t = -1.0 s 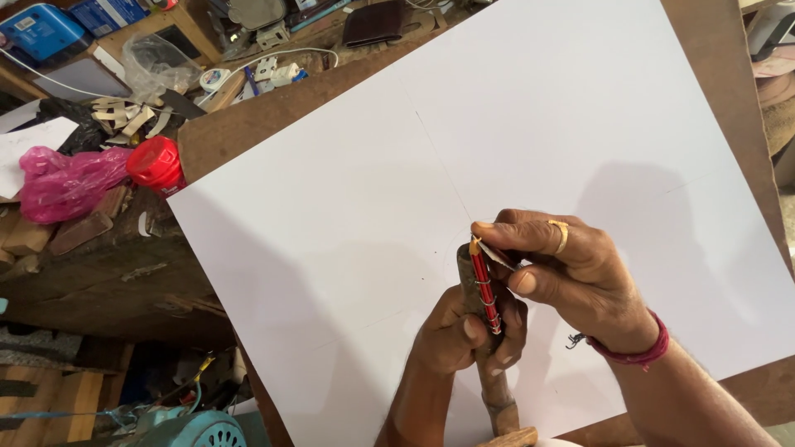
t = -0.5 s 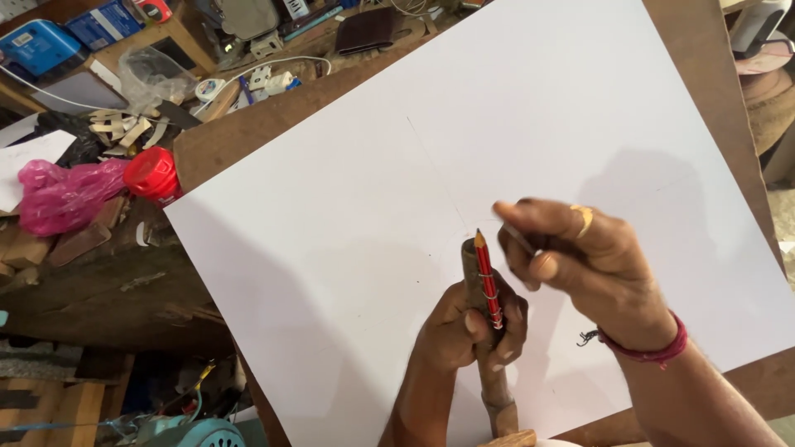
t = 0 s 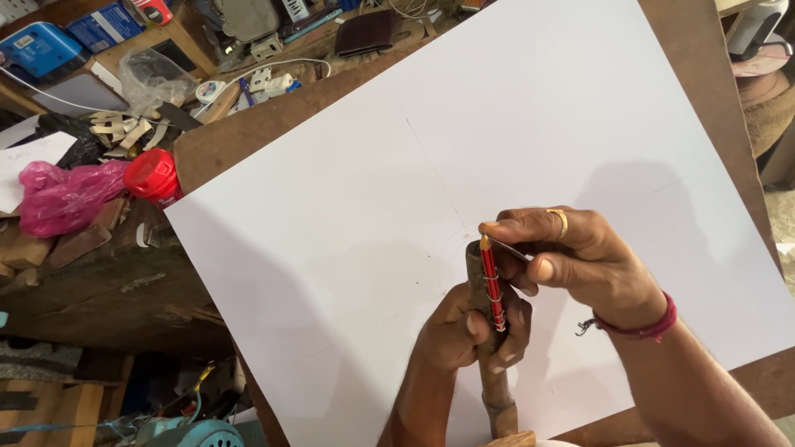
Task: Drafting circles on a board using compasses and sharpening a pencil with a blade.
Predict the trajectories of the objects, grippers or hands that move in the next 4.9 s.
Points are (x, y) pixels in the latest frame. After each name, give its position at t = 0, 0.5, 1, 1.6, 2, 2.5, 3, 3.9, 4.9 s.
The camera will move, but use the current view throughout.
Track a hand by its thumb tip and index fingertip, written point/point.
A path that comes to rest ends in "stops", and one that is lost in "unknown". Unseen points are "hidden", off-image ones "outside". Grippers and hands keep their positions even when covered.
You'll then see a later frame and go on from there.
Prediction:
large wooden compass with red pencil: (493, 369) (491, 372) (488, 373) (468, 339) (379, 290) (375, 287) (430, 333) (508, 308) (512, 311)
flat metal blade: (512, 251) (508, 253) (504, 253) (558, 204) (630, 222) (614, 234) (597, 245) (583, 218) (561, 201)
left hand: (468, 319)/(527, 299) (470, 329)/(531, 296) (460, 330)/(524, 296) (437, 283)/(488, 276) (335, 192)/(351, 199) (311, 199)/(314, 189) (431, 232)/(422, 208) (543, 282)/(522, 254) (550, 285)/(527, 260)
right hand: (536, 270)/(492, 231) (544, 265)/(488, 240) (530, 264)/(480, 235) (586, 196)/(561, 169) (652, 195)/(627, 169) (695, 220)/(686, 197) (599, 276)/(599, 223) (574, 241)/(587, 152) (572, 222)/(553, 164)

